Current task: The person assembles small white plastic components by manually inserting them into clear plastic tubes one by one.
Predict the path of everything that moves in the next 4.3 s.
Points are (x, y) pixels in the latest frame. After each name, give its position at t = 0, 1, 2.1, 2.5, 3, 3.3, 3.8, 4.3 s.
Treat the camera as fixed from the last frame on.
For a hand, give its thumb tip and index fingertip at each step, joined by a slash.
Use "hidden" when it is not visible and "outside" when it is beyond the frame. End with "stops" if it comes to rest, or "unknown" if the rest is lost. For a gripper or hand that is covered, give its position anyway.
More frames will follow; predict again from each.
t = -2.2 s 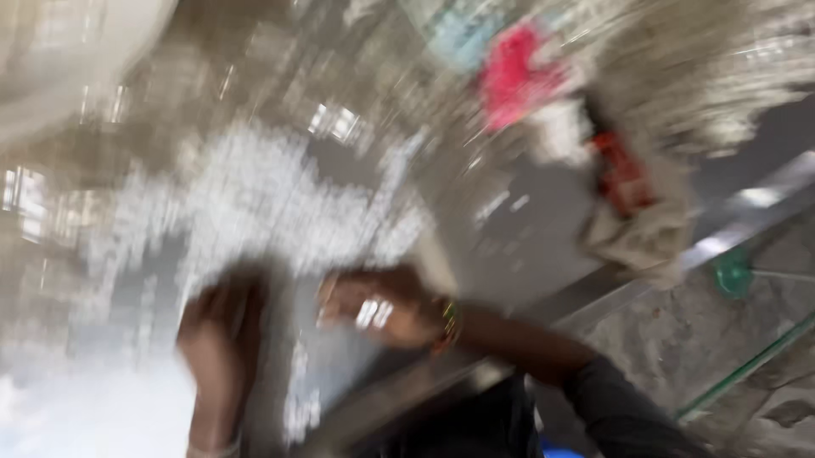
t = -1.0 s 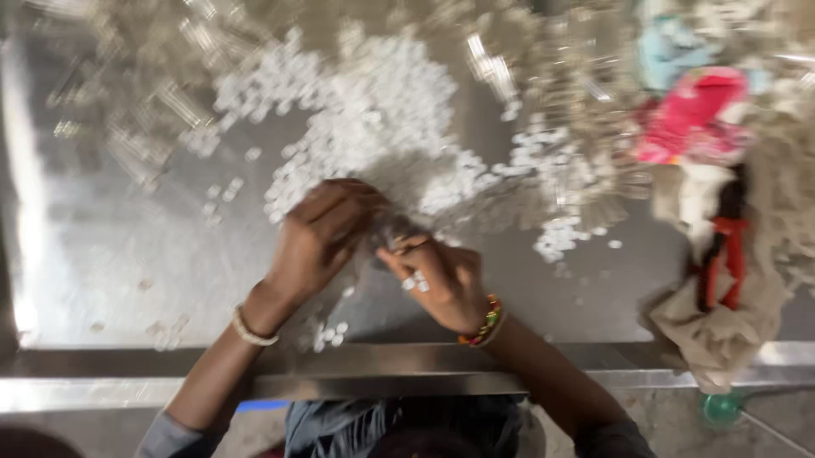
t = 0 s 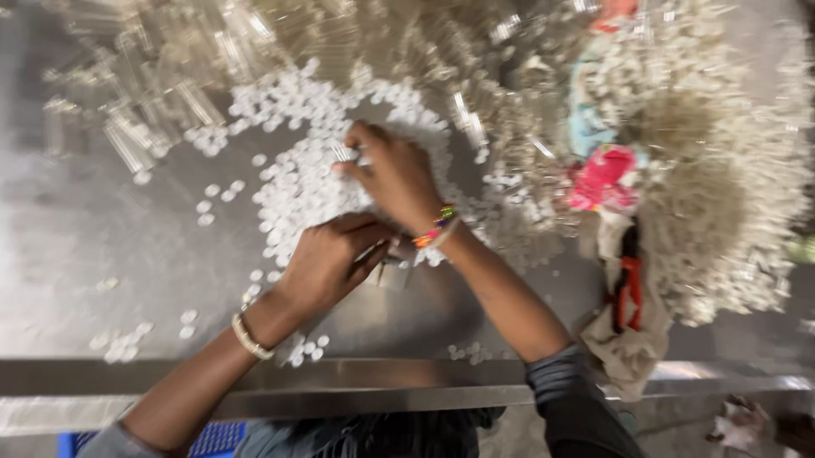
left hand: (383, 249)/(392, 238) (373, 256)/(386, 223) (378, 246)/(385, 236) (380, 269)/(388, 261) (384, 269)/(395, 254) (386, 268)/(396, 253) (386, 270)/(392, 253) (376, 261)/(374, 250)
right hand: (335, 163)/(350, 143) (417, 250)/(419, 233) (358, 148)/(336, 106) (392, 243)/(389, 224) (402, 245)/(385, 230) (384, 247)/(381, 230) (405, 255)/(404, 232) (390, 270)/(399, 262)

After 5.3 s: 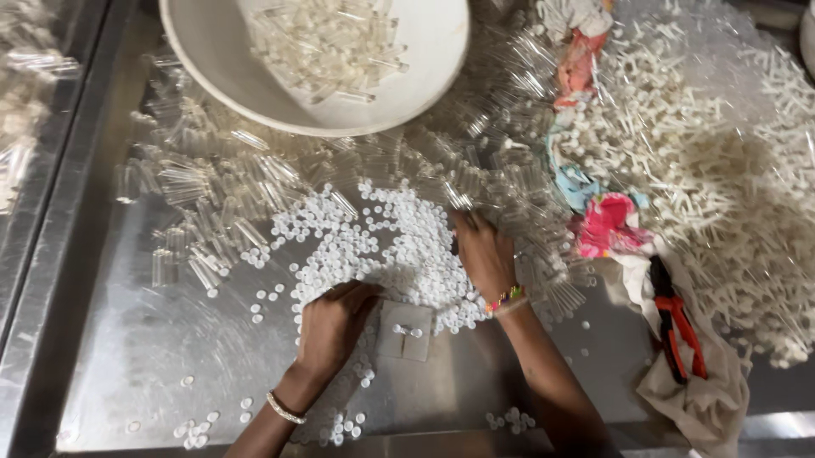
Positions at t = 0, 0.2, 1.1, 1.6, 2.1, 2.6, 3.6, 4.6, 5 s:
bunch of clear tubes with white inserts: hidden hidden (448, 321) (424, 337) (421, 330) (440, 320) hidden (408, 318) (428, 339)
left hand: (373, 298)/(377, 288) (371, 305)/(377, 294) (390, 339)/(397, 326) (393, 334)/(394, 320) (393, 332)/(392, 317) (358, 286)/(360, 279) (379, 314)/(379, 295) (371, 304)/(373, 299) (373, 307)/(375, 299)
right hand: (461, 230)/(453, 215) (456, 247)/(448, 222) (427, 318)/(424, 304) (407, 333)/(414, 322) (400, 324)/(410, 313) (412, 311)/(416, 302) (385, 321)/(393, 311) (382, 324)/(386, 299) (392, 323)/(405, 317)

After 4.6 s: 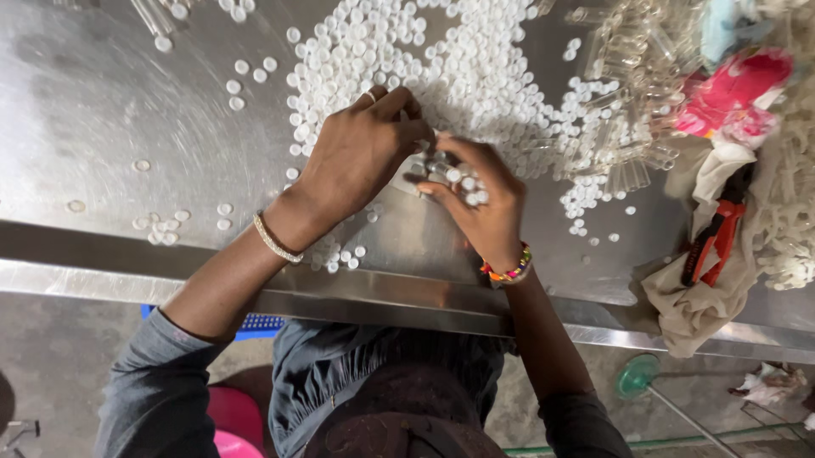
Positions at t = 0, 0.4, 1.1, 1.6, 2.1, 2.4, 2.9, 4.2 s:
bunch of clear tubes with white inserts: (467, 187) (484, 220) (492, 203) (493, 205) hidden hidden hidden hidden
left hand: (417, 147)/(420, 140) (418, 153)/(426, 142) (421, 157)/(430, 145) (421, 155)/(426, 144) (414, 163)/(424, 147) (391, 131)/(401, 101) (400, 132)/(410, 119) (425, 190)/(439, 174)
right hand: (428, 181)/(447, 152) (440, 183)/(463, 183) (459, 185)/(470, 168) (456, 169)/(482, 160) outside (415, 63)/outside (426, 53)/outside (465, 186)/(498, 171)

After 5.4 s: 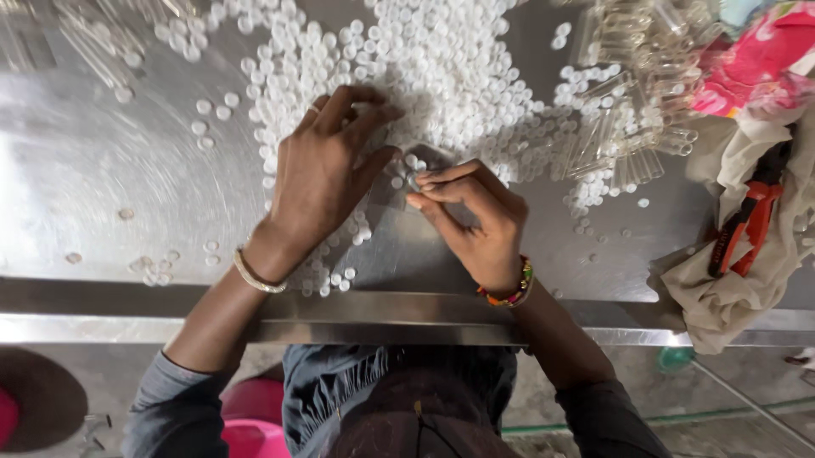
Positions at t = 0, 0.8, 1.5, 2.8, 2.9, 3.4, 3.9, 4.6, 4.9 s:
bunch of clear tubes with white inserts: (436, 197) (526, 151) (530, 162) (452, 218) (443, 211) (643, 157) (504, 172) (455, 226) (590, 231)
left hand: (391, 154)/(396, 126) (387, 148)/(393, 135) (420, 215)/(434, 196) (408, 180)/(411, 148) (406, 174)/(409, 145) (397, 159)/(397, 149) (424, 197)/(433, 179) (383, 134)/(390, 113) (379, 138)/(376, 131)
right hand: (414, 199)/(431, 193) (522, 156)/(529, 142) (518, 154)/(533, 134) (423, 203)/(444, 202) (418, 200)/(442, 200) (620, 145)/(640, 134) (485, 157)/(491, 137) (429, 207)/(442, 202) (542, 185)/(563, 178)

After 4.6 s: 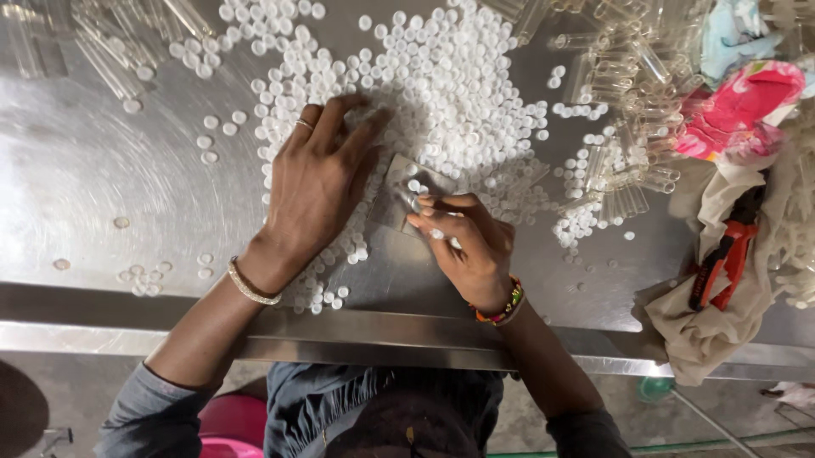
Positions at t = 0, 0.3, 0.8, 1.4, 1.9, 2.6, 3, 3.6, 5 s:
bunch of clear tubes with white inserts: (441, 233) (568, 245) (492, 203) (509, 243) (431, 202) (483, 200) (482, 245) (452, 245) (540, 155)
left hand: (378, 139)/(387, 119) (374, 143)/(372, 136) (395, 169)/(406, 154) (416, 178)/(423, 190) (389, 160)/(393, 149) (417, 202)/(425, 184) (409, 182)/(424, 165) (385, 157)/(398, 126) (392, 201)/(406, 177)
right hand: (417, 213)/(430, 208) (525, 199)/(545, 194) (470, 176)/(478, 153) (452, 214)/(485, 201) (403, 196)/(414, 182) (495, 197)/(475, 166) (443, 224)/(460, 208) (415, 220)/(430, 213) (533, 158)/(554, 107)

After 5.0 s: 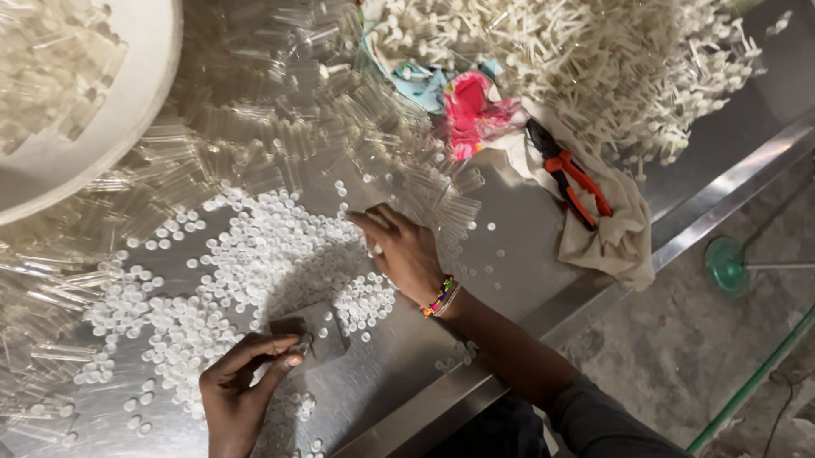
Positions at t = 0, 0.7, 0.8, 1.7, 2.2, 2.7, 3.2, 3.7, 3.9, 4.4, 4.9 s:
bunch of clear tubes with white inserts: (374, 247) (350, 347) (348, 358) (321, 375) (396, 271) (403, 218) (396, 238) (377, 266) (369, 277) (348, 306) (346, 358)
clear plastic tube: hidden hidden hidden hidden hidden hidden hidden (276, 357) (261, 364) (269, 362) hidden
left hand: (298, 360)/(293, 338) (307, 359)/(295, 342) (305, 359)/(293, 340) (281, 352)/(286, 334) (263, 335)/(265, 316) (293, 344)/(289, 326) (297, 365)/(296, 348) (269, 360)/(263, 356) (261, 370)/(255, 362) (258, 377)/(255, 365) (259, 382)/(263, 361)
right hand: (376, 249)/(351, 219) (312, 355)/(329, 333) (309, 366)/(320, 341) (308, 380)/(297, 371) (381, 276)/(375, 260) (398, 215)/(405, 200) (372, 239)/(379, 220) (370, 265)/(369, 243) (364, 261)/(365, 241) (338, 310)/(334, 292) (324, 376)/(314, 360)

